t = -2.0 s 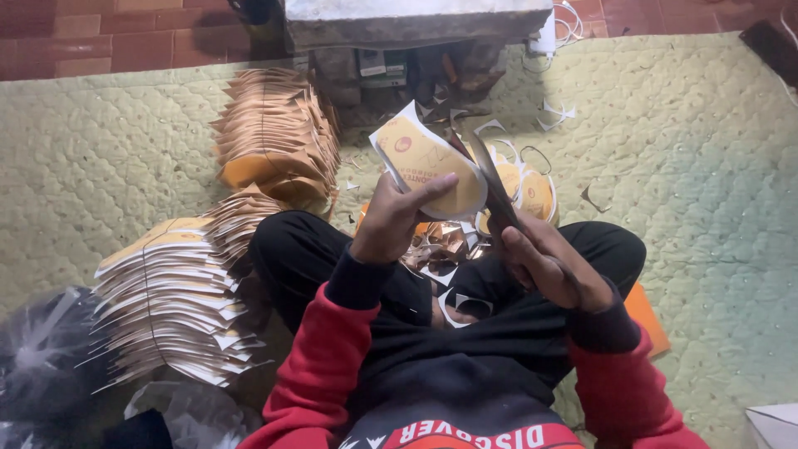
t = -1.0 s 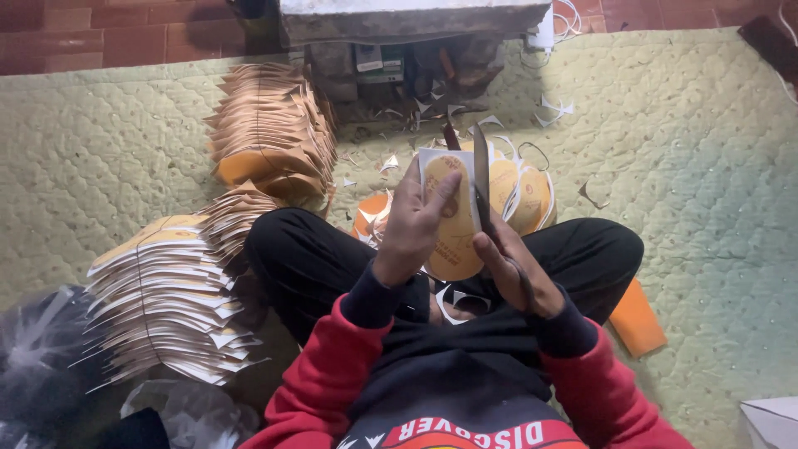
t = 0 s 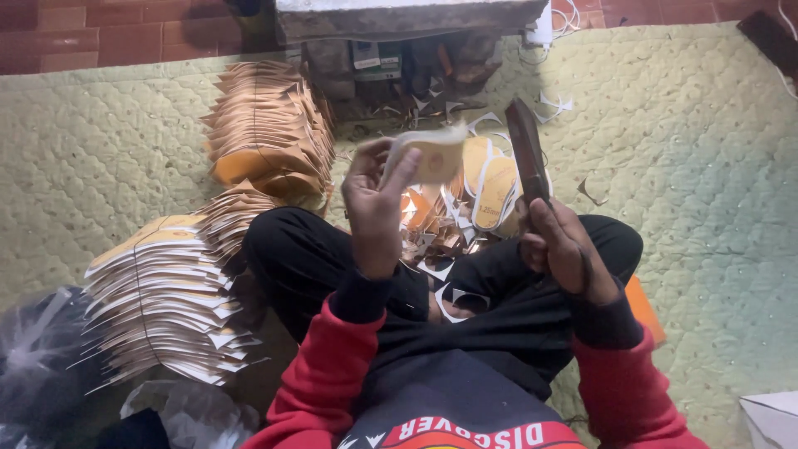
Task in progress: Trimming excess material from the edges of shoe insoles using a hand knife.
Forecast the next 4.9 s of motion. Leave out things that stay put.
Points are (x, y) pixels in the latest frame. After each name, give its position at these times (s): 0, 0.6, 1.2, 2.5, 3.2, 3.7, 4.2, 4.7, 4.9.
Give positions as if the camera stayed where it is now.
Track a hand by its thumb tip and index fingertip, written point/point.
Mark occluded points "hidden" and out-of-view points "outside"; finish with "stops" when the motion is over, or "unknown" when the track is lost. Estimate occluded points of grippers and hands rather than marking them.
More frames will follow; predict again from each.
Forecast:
large metal scissors: (534, 181) (471, 216) (473, 210) (482, 217) (496, 202) (512, 184) (533, 167) (549, 164) (544, 173)
yellow insole with white edge: (426, 157) (393, 155) (402, 163) (432, 225) (436, 223) (438, 183) (434, 167) (437, 174) (434, 175)
left hand: (413, 151)/(401, 141) (440, 162)/(427, 152) (449, 169)/(438, 162) (448, 184)/(451, 184) (447, 176)/(448, 169) (461, 203)/(462, 195) (452, 193)/(454, 173) (461, 209)/(460, 188) (461, 202)/(456, 187)
right hand: (535, 196)/(518, 229) (456, 245)/(447, 235) (473, 232)/(454, 250) (474, 248)/(469, 251) (476, 228)/(475, 231) (474, 212)/(480, 203) (475, 204)/(496, 177) (477, 193)/(512, 181) (473, 192)/(507, 188)

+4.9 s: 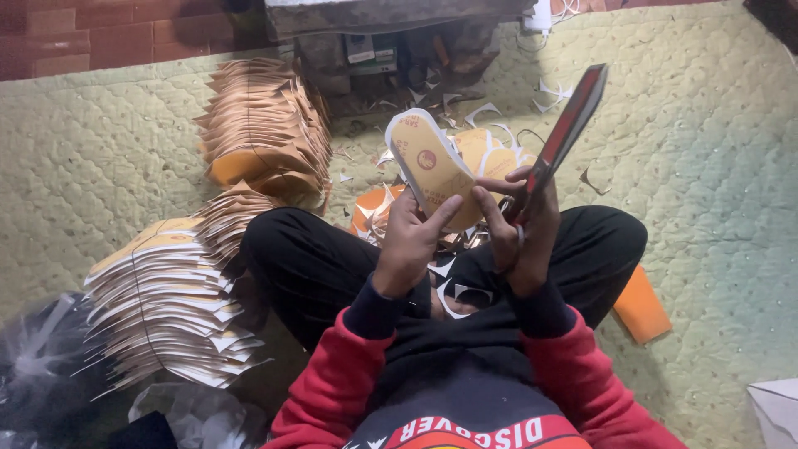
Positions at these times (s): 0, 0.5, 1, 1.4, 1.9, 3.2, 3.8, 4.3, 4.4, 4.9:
large metal scissors: (546, 165) (473, 205) (533, 172) (493, 194) (501, 181) (509, 189) (485, 192) (481, 187) (480, 188) (496, 185)
yellow insole with white edge: (433, 170) (452, 233) (492, 185) hidden hidden hidden hidden hidden hidden hidden
yellow insole with white edge: hidden hidden hidden (457, 202) (431, 179) (442, 216) (401, 171) (410, 157) (408, 157) (422, 163)
left hand: (461, 197)/(456, 181) (455, 221)/(439, 195) (430, 216)/(424, 202) (458, 231)/(452, 214) (446, 151)/(449, 154) (400, 144)/(464, 158) (456, 154)/(417, 139) (433, 147)/(416, 134) (439, 150)/(422, 135) (445, 155)/(433, 136)
right hand: (473, 186)/(508, 180) (462, 230)/(469, 215) (508, 185)/(524, 174) (475, 214)/(476, 219) (489, 200)/(480, 205) (517, 209)/(501, 233) (455, 209)/(460, 216) (484, 209)/(463, 235) (490, 210)/(459, 227) (501, 207)/(488, 235)

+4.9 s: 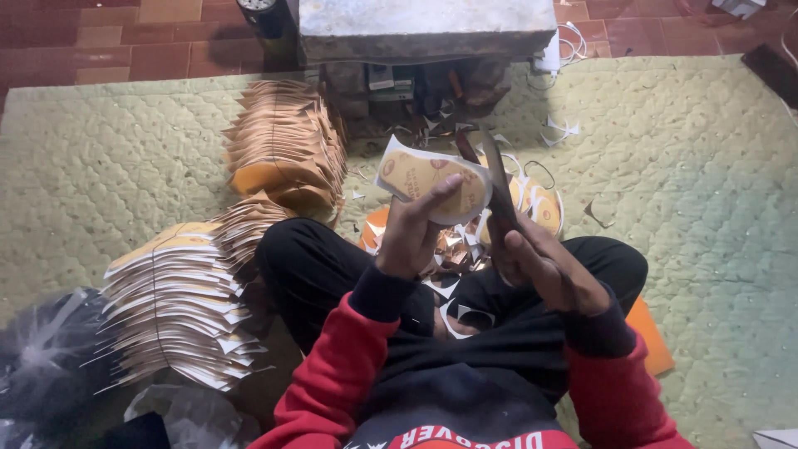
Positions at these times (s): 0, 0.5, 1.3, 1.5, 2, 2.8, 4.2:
large metal scissors: (501, 206) (508, 209) (493, 215) (496, 213) (505, 220) (482, 237) (486, 220)
yellow insole with white edge: (434, 182) (441, 188) (463, 227) (464, 224) (444, 247) (428, 177) (433, 175)
left hand: (456, 176)/(445, 159) (471, 205)/(464, 181) (470, 188)/(469, 182) (467, 183)/(470, 182) (475, 213)/(477, 213) (463, 194)/(451, 180) (475, 185)/(464, 177)
right hand: (505, 226)/(492, 252) (521, 227)/(514, 257) (479, 230)/(453, 202) (501, 227)/(462, 224) (501, 246)/(505, 272) (473, 261)/(460, 255) (486, 238)/(461, 241)

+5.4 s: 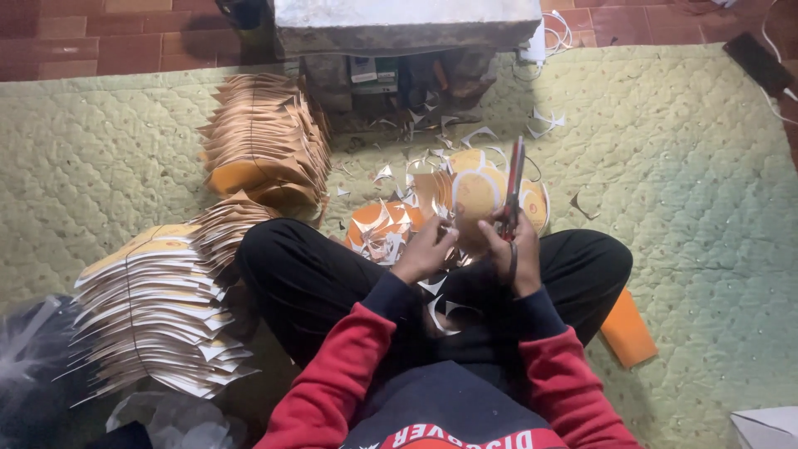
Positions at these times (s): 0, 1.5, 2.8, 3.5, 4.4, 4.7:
large metal scissors: (510, 206) (473, 215) (498, 219) (479, 216) (495, 215) (488, 208)
yellow insole with white edge: hidden (434, 210) (429, 242) (413, 185) (425, 187) (421, 184)
left hand: (460, 231)/(453, 225) (441, 175)/(444, 180) (456, 201)/(463, 207) (448, 178)/(433, 168) (459, 183)/(453, 166) (448, 187)/(448, 171)
right hand: (479, 224)/(492, 218) (467, 244)/(453, 245) (515, 242)/(499, 267) (469, 244)/(451, 232) (501, 238)/(490, 270) (499, 226)/(499, 274)

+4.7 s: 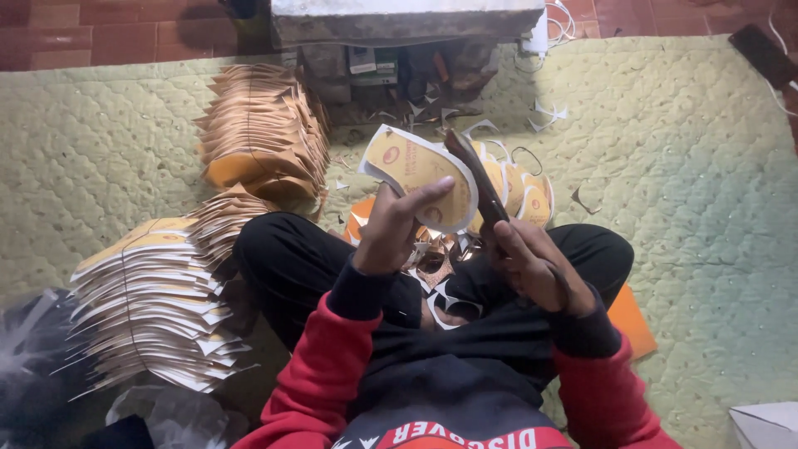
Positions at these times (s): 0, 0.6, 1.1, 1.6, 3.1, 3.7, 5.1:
large metal scissors: (487, 202) (480, 213) (497, 191) (497, 189) (495, 216) (471, 223) (489, 220)
yellow insole with white edge: (420, 177) (436, 207) (448, 211) (436, 207) (421, 212) (405, 199) (427, 188)
left hand: (448, 180)/(447, 164) (431, 171)/(429, 181) (458, 193)/(458, 183) (440, 179)/(444, 176) (450, 217)/(475, 208) (449, 191)/(419, 173) (461, 202)/(456, 200)
right hand: (498, 220)/(498, 269) (479, 240)/(457, 225) (486, 215)/(468, 206) (481, 213)/(475, 208) (494, 238)/(488, 262) (461, 244)/(452, 260) (499, 241)/(507, 279)

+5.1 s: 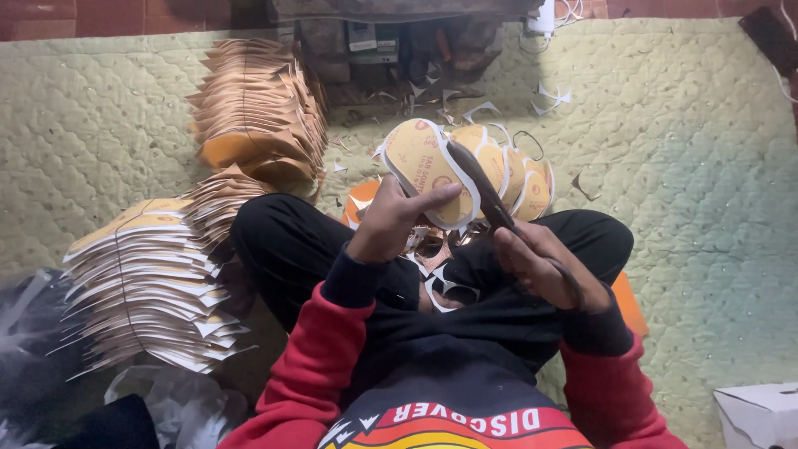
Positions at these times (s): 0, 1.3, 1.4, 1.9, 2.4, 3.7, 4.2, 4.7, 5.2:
large metal scissors: (491, 206) (493, 197) (493, 196) (487, 198) (492, 177) (485, 192) (496, 191) (505, 188) (519, 168)
yellow insole with white edge: (430, 172) (595, 197) stops
yellow insole with white edge: hidden (453, 181) (453, 179) (431, 177) (452, 178) (407, 152) (421, 152) (434, 159) (453, 170)
left hand: (464, 187)/(458, 184) (451, 212)/(453, 202) (469, 225)/(464, 213) (417, 142)/(425, 150) (470, 153)/(466, 147) (455, 167)/(476, 168) (459, 167)/(470, 159) (463, 167)/(460, 152) (492, 169)/(490, 191)
right hand: (501, 227)/(508, 265) (473, 205)/(473, 217) (466, 214)/(469, 226) (479, 228)/(468, 226) (487, 196)/(468, 217) (471, 222)/(475, 243) (497, 207)/(479, 239) (509, 208)/(508, 248) (488, 209)/(488, 203)

